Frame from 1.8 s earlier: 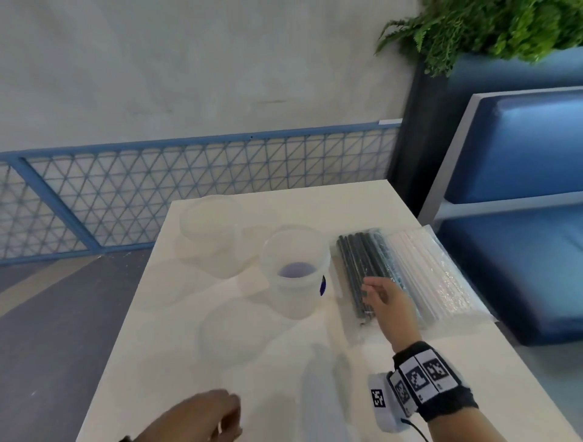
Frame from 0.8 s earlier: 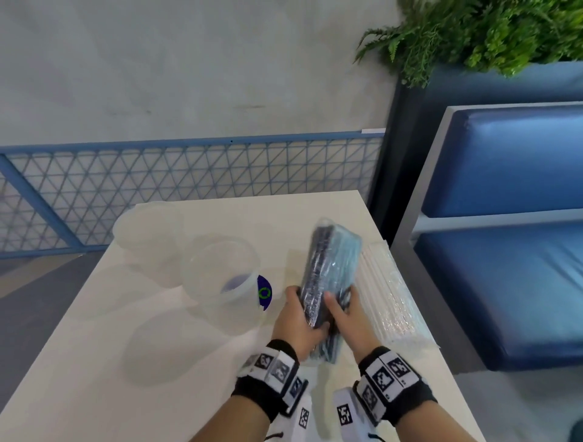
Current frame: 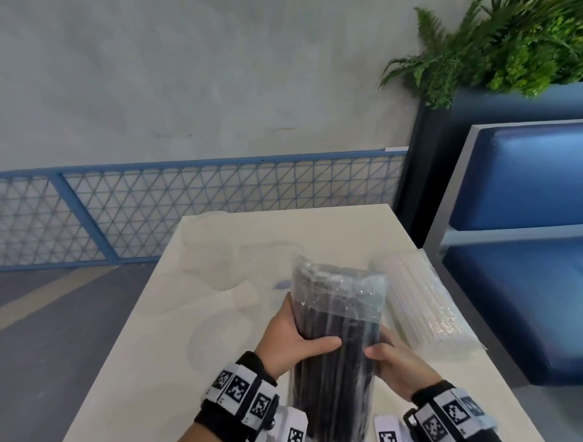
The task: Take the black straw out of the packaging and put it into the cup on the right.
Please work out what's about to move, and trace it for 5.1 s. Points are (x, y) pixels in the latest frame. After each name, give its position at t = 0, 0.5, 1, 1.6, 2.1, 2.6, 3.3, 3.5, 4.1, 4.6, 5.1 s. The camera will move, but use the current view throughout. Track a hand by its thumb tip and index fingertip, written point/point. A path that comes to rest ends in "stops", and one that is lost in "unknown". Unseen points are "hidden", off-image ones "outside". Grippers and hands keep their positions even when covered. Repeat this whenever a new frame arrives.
clear plastic bag for black straws: (336, 346) (263, 347) (238, 353) (248, 355) (242, 359) (219, 335) (210, 331) (209, 332) (212, 326) (209, 327) (208, 328)
bunch of wrapped black straws: hidden hidden hidden hidden hidden hidden hidden hidden (147, 283) (157, 269) (157, 248)
left hand: (340, 343)/(316, 295) (274, 344)/(252, 305) (250, 341)/(233, 303) (254, 353)/(241, 313) (251, 370)/(236, 322) (230, 353)/(212, 309) (221, 335)/(207, 305) (220, 333)/(207, 303) (216, 331)/(201, 306) (214, 335)/(200, 306) (214, 335)/(206, 305)
right hand: (364, 358)/(341, 322) (299, 305)/(300, 307) (263, 307)/(270, 303) (286, 281)/(285, 288) (253, 284)/(238, 268) (215, 316)/(191, 290) (193, 295)/(186, 284) (197, 287)/(189, 284) (191, 251)/(187, 249) (171, 285)/(203, 247) (188, 224)/(203, 215)

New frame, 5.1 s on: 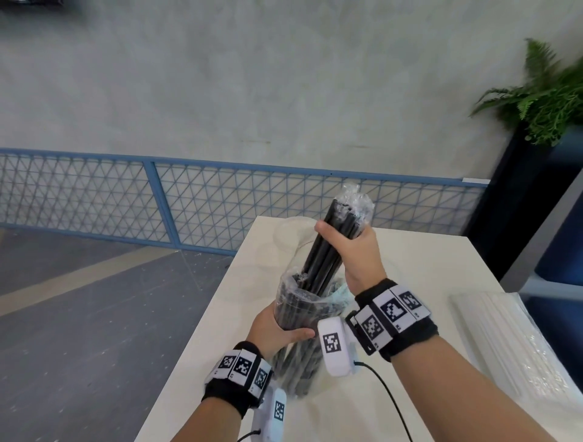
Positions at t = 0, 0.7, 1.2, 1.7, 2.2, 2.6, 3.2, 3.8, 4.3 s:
clear plastic bag for black straws: (302, 326) (304, 324) (305, 313) (308, 310) (308, 316) (303, 317) (309, 324) (311, 323) (314, 323)
bunch of wrapped black straws: (332, 244) (401, 219) (406, 233) (391, 264) stops
left hand: (319, 334)/(302, 304) (308, 317)/(297, 302) (309, 313)/(298, 294) (316, 316)/(303, 293) (325, 333)/(306, 293) (320, 326)/(303, 297) (319, 333)/(309, 304) (317, 333)/(312, 309) (322, 330)/(313, 305)
right hand: (318, 226)/(326, 220) (380, 205)/(388, 204) (373, 235)/(392, 227) (369, 243)/(390, 228) (337, 281)/(338, 268) (333, 293)/(314, 276) (316, 312)/(315, 267) (322, 305)/(318, 278) (327, 293)/(341, 269)

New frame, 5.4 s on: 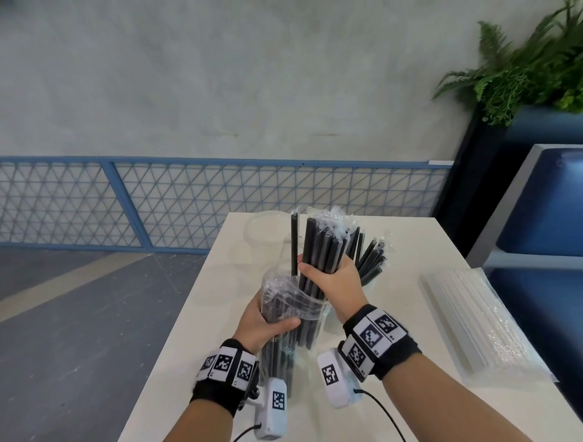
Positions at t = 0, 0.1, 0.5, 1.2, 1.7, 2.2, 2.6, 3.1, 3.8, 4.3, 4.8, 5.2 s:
clear plastic bag for black straws: (288, 317) (289, 315) (286, 310) (289, 319) (285, 320) (283, 328) (290, 320) (293, 317) (291, 327) (281, 321) stops
bunch of wrapped black straws: (321, 264) (323, 263) (330, 245) (326, 255) (344, 232) (403, 201) (360, 240) (350, 250) (355, 255) stops
left hand: (302, 324)/(286, 290) (302, 319)/(285, 283) (296, 308)/(286, 283) (299, 295)/(293, 277) (290, 290)/(285, 272) (276, 282)/(270, 268) (290, 283)/(282, 266) (290, 283)/(286, 266) (300, 311)/(278, 257) (293, 319)/(284, 287) (287, 337)/(287, 306) (289, 320)/(285, 297)
right hand: (299, 263)/(307, 251) (301, 264)/(308, 252) (310, 237)/(318, 228) (306, 251)/(311, 241) (329, 215)/(334, 210) (390, 176)/(403, 177) (339, 234)/(362, 222) (339, 246)/(335, 238) (299, 299)/(299, 284) (282, 308)/(282, 275) (275, 319)/(274, 288) (273, 307)/(276, 285)

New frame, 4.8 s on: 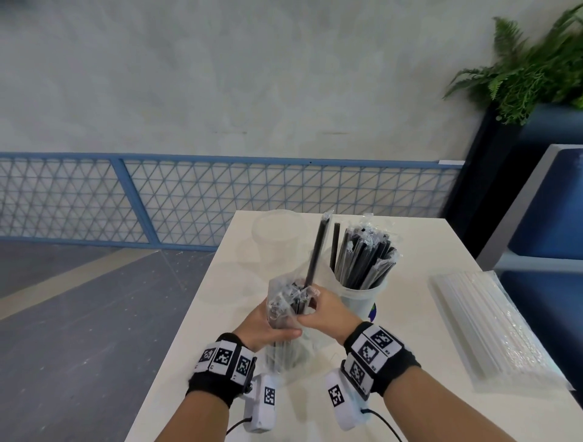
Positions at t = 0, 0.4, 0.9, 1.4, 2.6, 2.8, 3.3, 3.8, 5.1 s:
clear plastic bag for black straws: (290, 324) (291, 322) (289, 318) (294, 320) (288, 306) (290, 306) (295, 306) (294, 305) (305, 317)
bunch of wrapped black straws: hidden (305, 292) (319, 272) (328, 277) (362, 244) (358, 252) (353, 257) hidden hidden
bunch of wrapped black straws: hidden hidden hidden hidden (270, 287) (273, 288) (278, 285) (281, 291) (328, 295)
left hand: (296, 337)/(296, 307) (298, 321)/(294, 297) (287, 303)/(290, 298) (297, 303)/(293, 294) (283, 286)/(278, 286) (286, 285)/(281, 284) (290, 285)/(286, 283) (293, 288)/(290, 284) (281, 277)/(281, 293)
right hand: (284, 319)/(283, 288) (283, 307)/(286, 285) (312, 251)/(319, 240) (308, 273)/(312, 265) (343, 233)/(356, 234) (337, 249)/(347, 254) (361, 203)/(364, 195) (335, 242)/(327, 232) (316, 274)/(319, 276)

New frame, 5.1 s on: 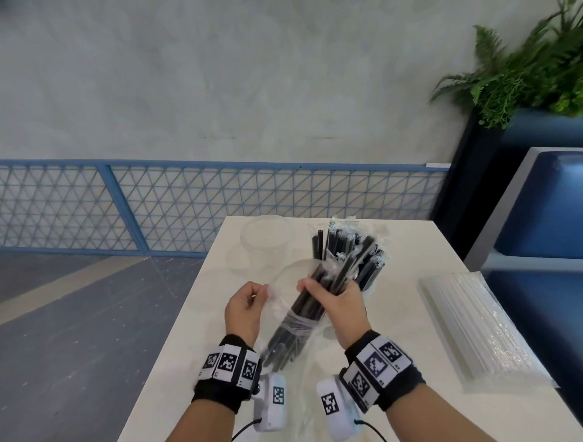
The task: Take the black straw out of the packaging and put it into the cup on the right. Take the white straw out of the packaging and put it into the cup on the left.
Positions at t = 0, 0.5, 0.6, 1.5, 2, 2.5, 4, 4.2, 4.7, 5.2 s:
clear plastic bag for black straws: (293, 324) (300, 323) (298, 323) (274, 303) (276, 305) (279, 309) (270, 365) (266, 378) (252, 383) (285, 407)
bunch of wrapped black straws: (316, 301) (330, 275) (341, 258) (365, 227) (339, 260) (339, 258) hidden hidden hidden hidden
left hand: (269, 284)/(269, 299) (312, 330)/(302, 314) (304, 324)/(295, 311) (260, 302)/(266, 306) (264, 301)/(267, 303) (265, 303)/(269, 305) (212, 342)/(214, 353) (225, 346)/(220, 357) (196, 338)/(194, 347) (261, 409)/(248, 357)
right hand: (303, 281)/(307, 282) (304, 269)/(308, 266) (321, 247)/(323, 247) (344, 214)/(355, 211) (319, 273)/(329, 267) (330, 258)/(333, 253) (327, 339)/(336, 317) (295, 384)/(301, 355) (279, 412)/(287, 366) (278, 410)/(295, 357)

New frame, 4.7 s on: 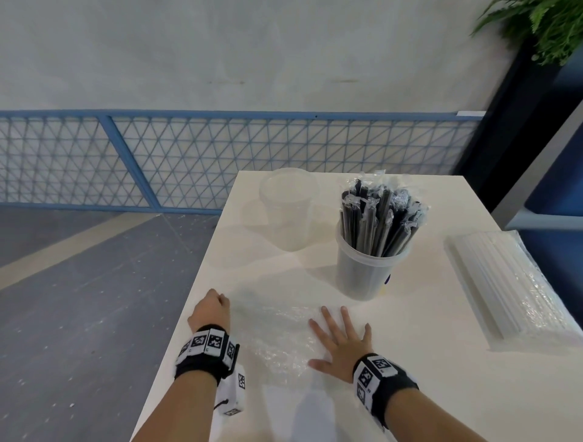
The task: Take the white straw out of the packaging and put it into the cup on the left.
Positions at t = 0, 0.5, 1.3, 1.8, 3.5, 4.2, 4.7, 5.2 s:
empty clear plastic cup: (289, 209) (289, 209) (289, 209) (289, 209) (289, 209) hidden hidden (285, 249)
left hand: (220, 294)/(218, 303) (287, 360)/(271, 312) (339, 276)/(314, 225) (379, 250)/(356, 213) unknown
right hand: (305, 364)/(310, 322) (305, 362)/(318, 313) (372, 281)/(393, 269) (367, 243)/(388, 195) unknown

